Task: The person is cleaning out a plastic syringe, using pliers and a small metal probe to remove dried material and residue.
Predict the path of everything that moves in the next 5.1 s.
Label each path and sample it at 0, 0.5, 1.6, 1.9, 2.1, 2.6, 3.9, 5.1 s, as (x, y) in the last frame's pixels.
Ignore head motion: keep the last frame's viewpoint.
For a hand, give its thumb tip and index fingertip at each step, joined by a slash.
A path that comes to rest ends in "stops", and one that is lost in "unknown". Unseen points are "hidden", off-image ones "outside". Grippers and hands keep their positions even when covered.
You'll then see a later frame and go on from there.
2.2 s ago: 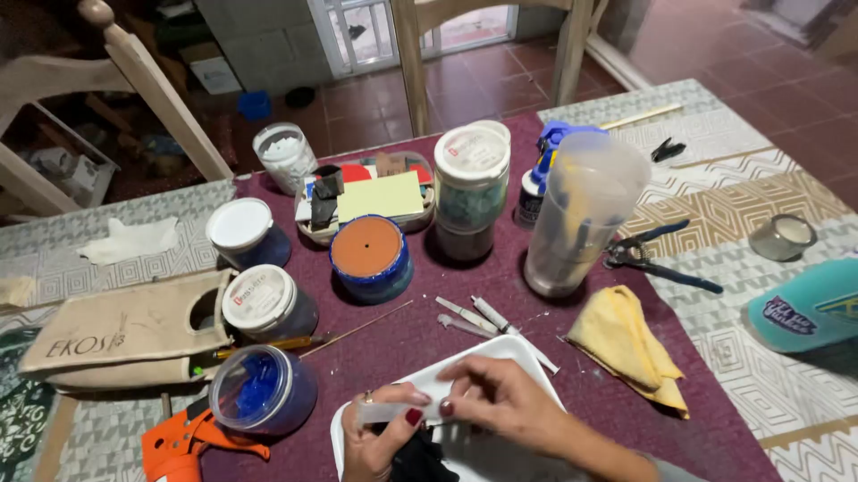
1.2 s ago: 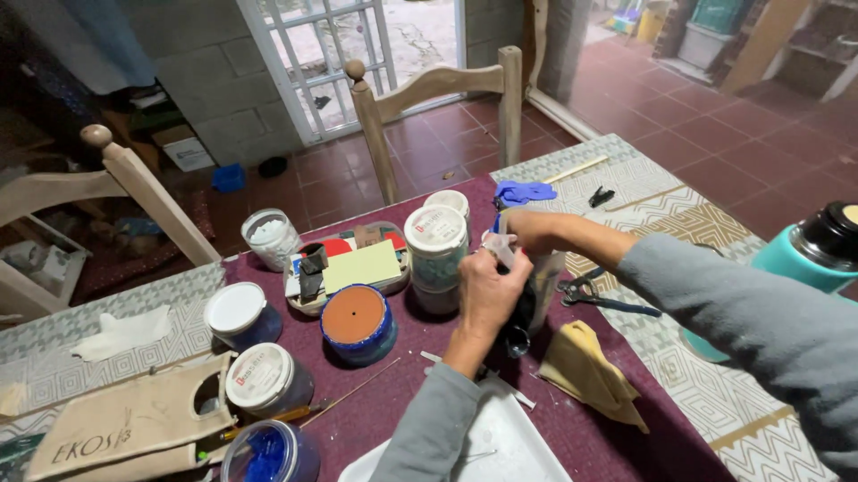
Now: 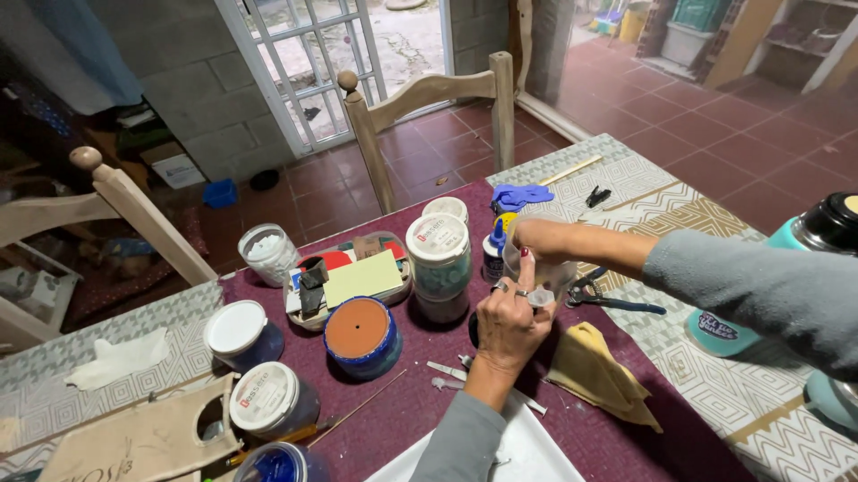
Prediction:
clear plastic syringe barrel: (540, 299) (542, 299) (543, 297) (549, 293) (536, 288) (531, 294) (528, 288) (510, 265)
black fabric glove: (476, 329) (471, 328) (469, 312) (469, 308) hidden hidden (525, 353) (517, 331)
tall translucent plastic cup: (550, 268) (557, 273) (555, 287) (550, 275) (557, 290) (552, 281) (555, 280) (557, 295)
left hand: (546, 295)/(532, 257) (540, 288)/(536, 252) (545, 280)/(538, 278) (560, 282)/(544, 283) (550, 290)/(541, 280) (553, 287)/(543, 283) (561, 291)/(543, 285) (536, 270)/(528, 271)
right hand: (519, 253)/(517, 253) (521, 259)/(524, 267) (516, 270)/(515, 272) (521, 274)/(530, 279) (524, 280)/(528, 275) (529, 284)/(525, 270) (527, 273)/(528, 274) (562, 264)/(569, 255)

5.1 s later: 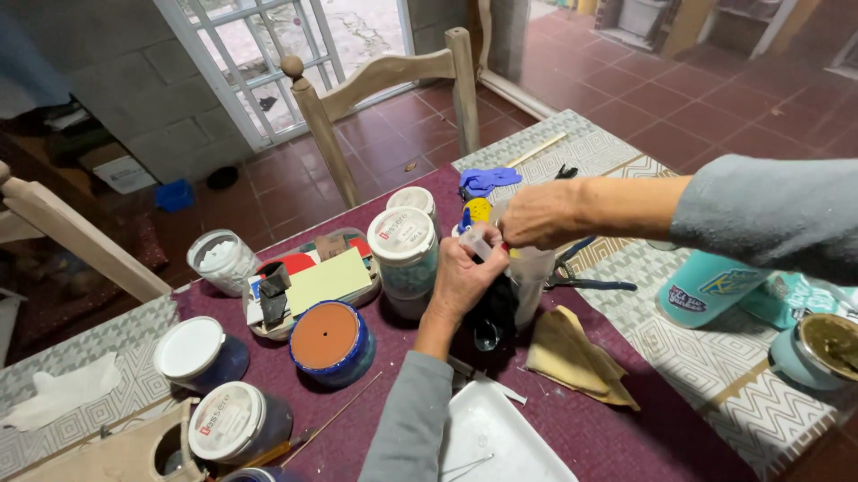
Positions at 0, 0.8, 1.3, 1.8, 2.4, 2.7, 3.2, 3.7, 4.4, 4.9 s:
clear plastic syringe barrel: (480, 246) (475, 241) (469, 238) (500, 232) (558, 320) (608, 375) (538, 324) (520, 344) (530, 352) (548, 353)
black fabric glove: (492, 313) (505, 311) (500, 320) (497, 318) (543, 406) (524, 398) (553, 392) (553, 405) (555, 413) (559, 418)
tall translucent plastic cup: (531, 273) (532, 270) (533, 277) (535, 296) (527, 284) (546, 305) (578, 308) (565, 313) (553, 299) (552, 300)
left hand: (507, 250)/(499, 251) (503, 242)/(485, 207) (499, 249)/(494, 221) (526, 238)/(499, 252) (578, 337)/(561, 293) (625, 384)/(599, 361) (553, 329)/(552, 333) (546, 346)/(544, 320) (554, 353)/(560, 323) (564, 354)/(570, 327)
right hand: (535, 242)/(541, 231) (515, 238)/(521, 236) (522, 251)/(520, 247) (519, 252)/(535, 246) (569, 297)/(574, 314) (591, 350)/(587, 342) (679, 370)/(675, 354) (620, 354)/(617, 333) (555, 344)/(549, 346) (548, 345)/(555, 351)

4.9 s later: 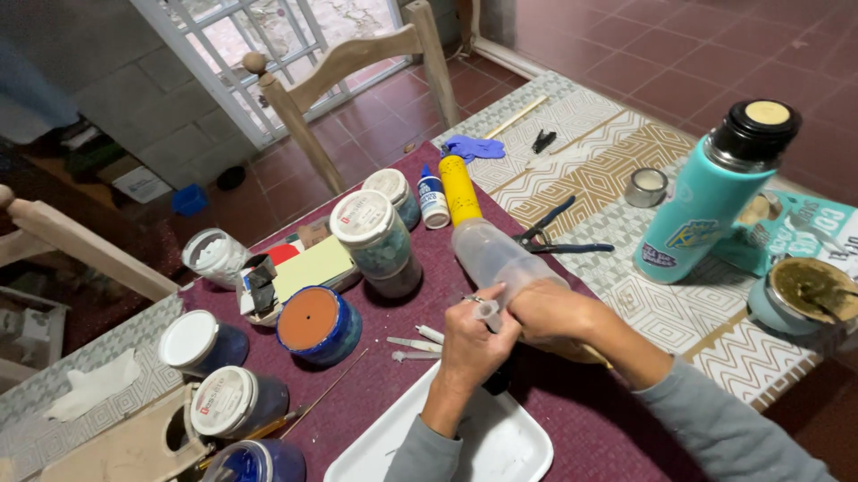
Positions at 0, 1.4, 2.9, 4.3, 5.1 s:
clear plastic syringe barrel: (489, 315) (468, 266) (465, 277) (394, 230) (411, 261)
black fabric glove: (500, 375) (479, 342) (488, 357) (433, 305) (446, 340)
tall translucent plastic cup: (500, 265) (484, 243) (498, 254) (450, 245) (505, 340)
blue-handled pliers with yellow bands: hidden hidden hidden (424, 212) (406, 126)
left hand: (505, 315)/(508, 289) (492, 262)/(474, 286) (482, 281)/(481, 271) (418, 236)/(418, 232) (437, 264)/(430, 260)
right hand: (504, 309)/(513, 315) (522, 272)/(525, 281) (496, 268)/(511, 257) (452, 91)/(441, 86) (524, 12)/(502, 13)

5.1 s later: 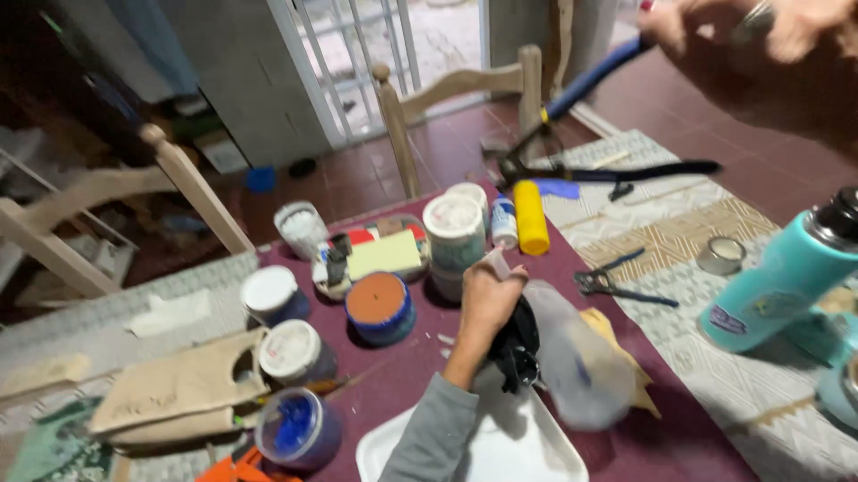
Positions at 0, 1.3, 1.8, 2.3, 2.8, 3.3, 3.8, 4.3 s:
clear plastic syringe barrel: (499, 264) (310, 413) (330, 421) (354, 437) (414, 408) (401, 412) (347, 405) (335, 435)
black fabric glove: (516, 343) (346, 475) (366, 477) outside outside outside (385, 467) outside
tall translucent plastic cup: (574, 355) (580, 410) (555, 280) (547, 253) (554, 253) (547, 257) stops
blue-handled pliers with yellow bands: (556, 141) (321, 350) (344, 360) (378, 381) (447, 377) (423, 371) (444, 350) (463, 395)
left hand: (524, 271)/(514, 268) (318, 394)/(341, 372) (340, 404)/(354, 382) (371, 432)/(383, 402) (441, 417)/(454, 411) (426, 409)/(435, 404) (347, 397)/(365, 394) (346, 425)/(351, 418)
right hand: (692, 68)/(676, 65) outside/(609, 436) (592, 249)/(578, 257) (578, 217)/(569, 223) (567, 202)/(595, 217) (469, 443)/(455, 338) (473, 385)/(455, 346) (487, 401)/(484, 351)

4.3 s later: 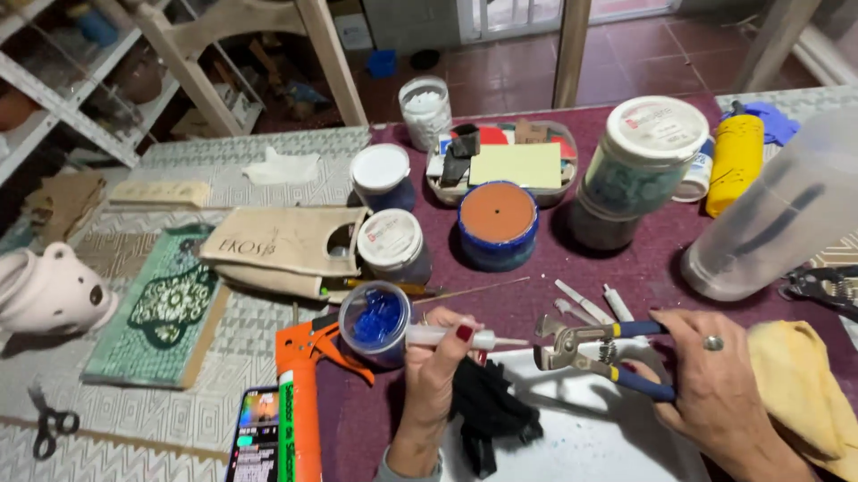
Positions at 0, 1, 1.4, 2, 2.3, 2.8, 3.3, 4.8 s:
clear plastic syringe barrel: (450, 337) (474, 344) (469, 345) (466, 333) (462, 340) (457, 347) (454, 337) (484, 329)
black fabric glove: (491, 411) (504, 412) (498, 413) (494, 401) (491, 400) (481, 407) (478, 400) (503, 401)
blue-handled pliers with yellow bands: (603, 351) (604, 363) (600, 366) (592, 373) (590, 378) (592, 385) (582, 376) (607, 363)
left hand: (466, 332)/(471, 327) (500, 340)/(498, 342) (495, 343)/(492, 341) (463, 330)/(481, 327) (450, 326)/(468, 329) (434, 334)/(459, 335) (427, 327)/(452, 325) (485, 328)/(481, 319)
right hand: (633, 369)/(655, 312) (633, 372)/(659, 331) (641, 366)/(661, 343) (636, 375)/(654, 354) (635, 382)/(648, 362) (636, 382)/(645, 358) (621, 383)/(629, 369) (631, 379)/(652, 323)

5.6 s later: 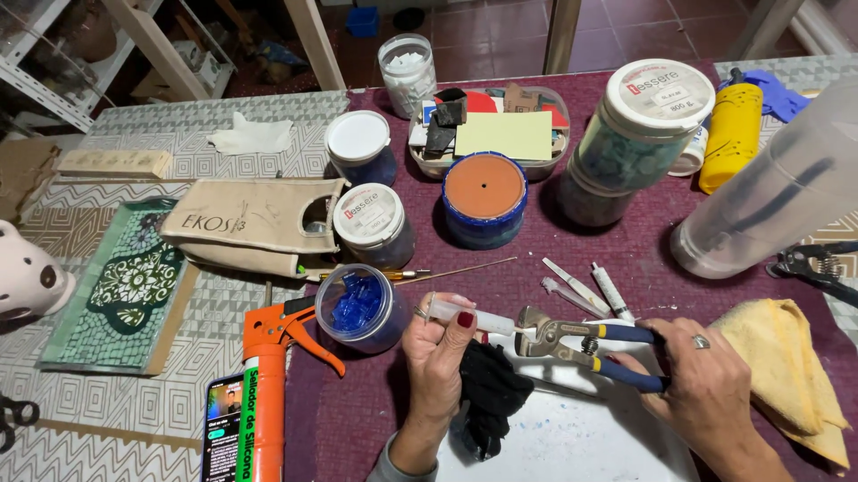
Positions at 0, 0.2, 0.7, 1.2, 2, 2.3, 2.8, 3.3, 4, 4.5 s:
clear plastic syringe barrel: (471, 317) (470, 317) (467, 322) (459, 331) (462, 335) (460, 331) (461, 326) (469, 331) (464, 322) (463, 324)
black fabric glove: (491, 392) (491, 391) (496, 398) (495, 403) (493, 403) (492, 407) (492, 403) (498, 411) (491, 400) (486, 402)
blue-handled pliers with yellow bands: (591, 345) (593, 347) (589, 354) (583, 369) (582, 371) (591, 372) (591, 369) (599, 386) (585, 372) (588, 368)
left hand: (470, 318)/(469, 308) (472, 317)/(470, 308) (483, 326)/(489, 317) (454, 322)/(475, 326) (455, 328)/(472, 332) (454, 324)/(474, 328) (454, 317)/(473, 323) (465, 321)/(487, 333) (454, 309)/(478, 323) (454, 313)/(475, 325)
right hand: (621, 354)/(649, 325) (623, 352)/(649, 330) (620, 361)/(651, 346) (622, 369)/(636, 352) (626, 398)/(621, 378) (670, 349)/(669, 348) (668, 355)/(673, 356) (639, 438)/(647, 435) (645, 416)/(622, 385) (649, 368)/(658, 347)

